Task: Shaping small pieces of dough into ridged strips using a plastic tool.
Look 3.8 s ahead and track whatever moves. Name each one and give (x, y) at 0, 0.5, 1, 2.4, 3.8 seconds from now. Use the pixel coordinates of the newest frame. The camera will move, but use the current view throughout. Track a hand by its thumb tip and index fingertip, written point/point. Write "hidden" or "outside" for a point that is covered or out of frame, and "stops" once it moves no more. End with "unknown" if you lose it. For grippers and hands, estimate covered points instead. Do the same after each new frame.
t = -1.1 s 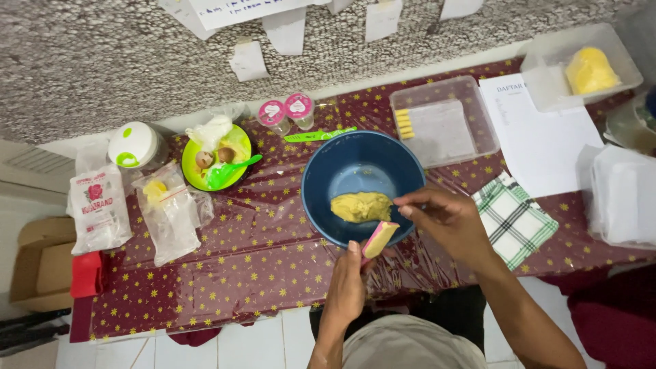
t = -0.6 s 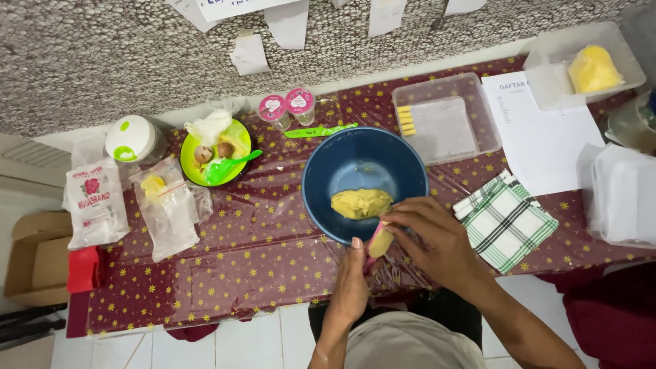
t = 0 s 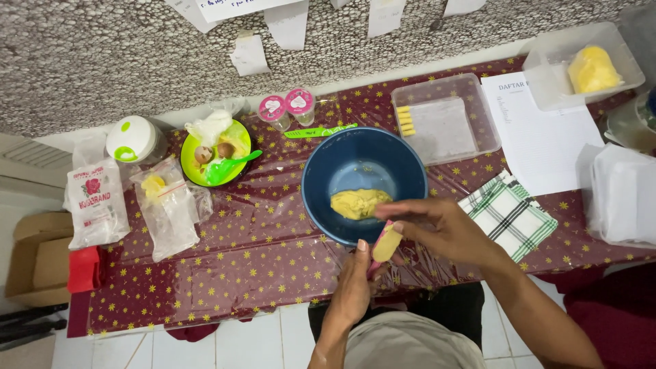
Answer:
left hand: (359, 240)/(400, 263) (365, 241)/(404, 267) (362, 240)/(397, 258) (377, 233)/(409, 269) (383, 239)/(399, 264)
right hand: (394, 227)/(377, 210) (386, 229)/(377, 234) (389, 244)/(374, 233) (391, 229)/(375, 226) (390, 218)/(375, 225)

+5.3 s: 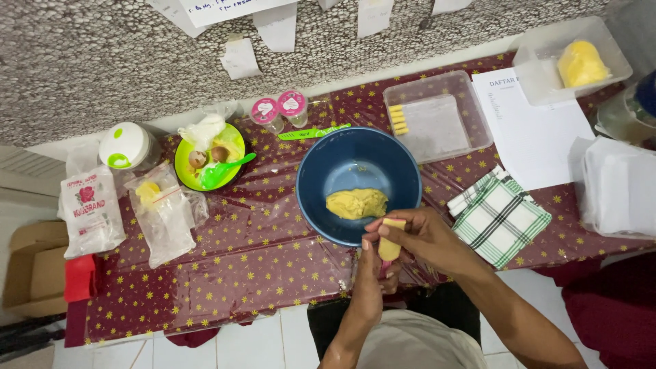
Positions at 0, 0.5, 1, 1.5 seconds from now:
left hand: (364, 239)/(402, 253) (360, 240)/(397, 242) (359, 243)/(392, 245) (362, 244)/(382, 264)

